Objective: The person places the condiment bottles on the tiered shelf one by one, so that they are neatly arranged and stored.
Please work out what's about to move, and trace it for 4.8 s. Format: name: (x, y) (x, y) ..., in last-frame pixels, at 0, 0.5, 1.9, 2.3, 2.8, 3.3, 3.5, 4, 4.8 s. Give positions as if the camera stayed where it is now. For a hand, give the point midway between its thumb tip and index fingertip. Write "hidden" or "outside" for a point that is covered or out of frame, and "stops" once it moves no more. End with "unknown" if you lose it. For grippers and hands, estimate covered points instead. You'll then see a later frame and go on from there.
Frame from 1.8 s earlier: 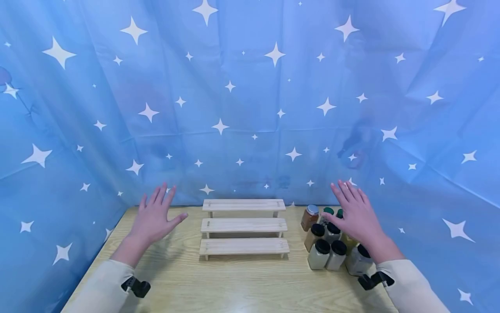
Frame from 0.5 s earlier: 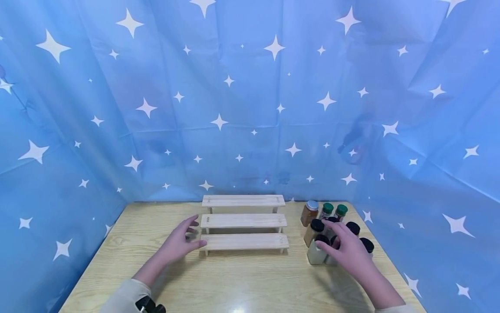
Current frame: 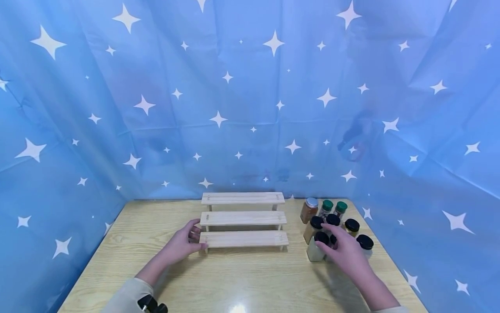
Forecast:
black-capped jar of cream-white powder: (316, 248) (316, 246) (304, 235) (291, 229) (275, 218) (261, 202) (258, 198) (246, 191) (228, 188)
right hand: (324, 234) (323, 238) (311, 225) (297, 218) (282, 205) (264, 192) (259, 188) (248, 181) (229, 177)

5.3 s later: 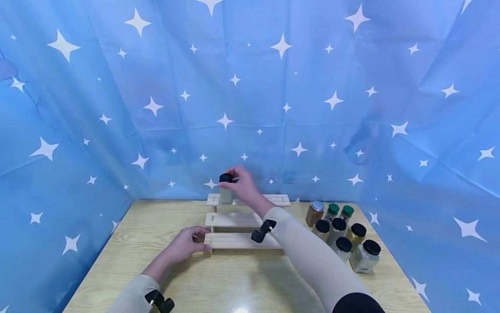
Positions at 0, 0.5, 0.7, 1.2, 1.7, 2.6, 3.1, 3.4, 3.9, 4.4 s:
right hand: (227, 179) (226, 179) (226, 180) (230, 179) (253, 188) (337, 220) (345, 231) (344, 234) (344, 240) (343, 244)

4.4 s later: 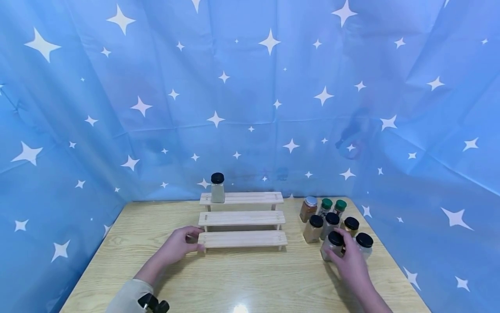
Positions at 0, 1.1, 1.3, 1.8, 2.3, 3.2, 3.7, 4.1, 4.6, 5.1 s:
black-capped jar of pinkish-white granules: (331, 246) (326, 234) (322, 230) (303, 215) (283, 200) (255, 186) (246, 186) stops
right hand: (336, 238) (331, 224) (327, 219) (309, 206) (289, 191) (259, 178) (249, 178) stops

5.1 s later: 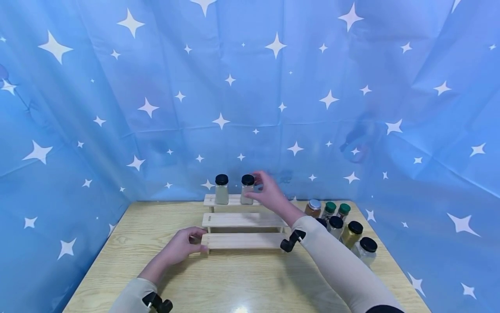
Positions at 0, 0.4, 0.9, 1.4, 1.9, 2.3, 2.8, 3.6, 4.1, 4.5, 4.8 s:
large black-capped jar of white seasoning: (366, 251) (366, 251) (366, 251) (366, 251) (366, 251) (366, 251) (366, 251) (360, 248) (354, 242) (348, 231) (339, 225)
right hand: (253, 184) (262, 189) (282, 193) (321, 208) (350, 225) (366, 234) (372, 241) (369, 245) (365, 242) (359, 234) (351, 226)

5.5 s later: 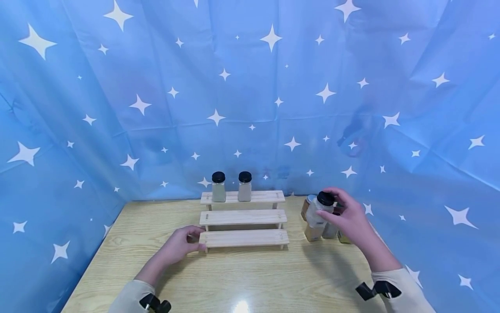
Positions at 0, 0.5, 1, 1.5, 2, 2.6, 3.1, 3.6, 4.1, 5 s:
large black-capped jar of white seasoning: (320, 210) (305, 201) (291, 194) (280, 187) (272, 186) stops
right hand: (325, 202) (309, 191) (294, 185) (281, 179) (273, 179) (270, 178) (271, 177) (280, 175) (295, 182) (334, 200)

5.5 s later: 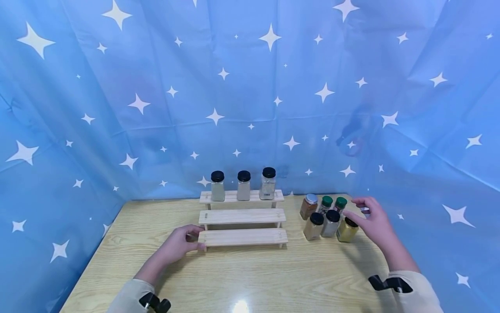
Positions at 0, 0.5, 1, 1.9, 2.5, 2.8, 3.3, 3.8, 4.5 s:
black-capped jar of yellow seasoning: (347, 230) (347, 230) (346, 227) (353, 217) (347, 205) (328, 207) (301, 206) (278, 207) (257, 205)
right hand: (354, 206) (356, 215) (353, 221) (359, 213) (351, 203) (334, 203) (307, 202) (282, 204) (259, 201)

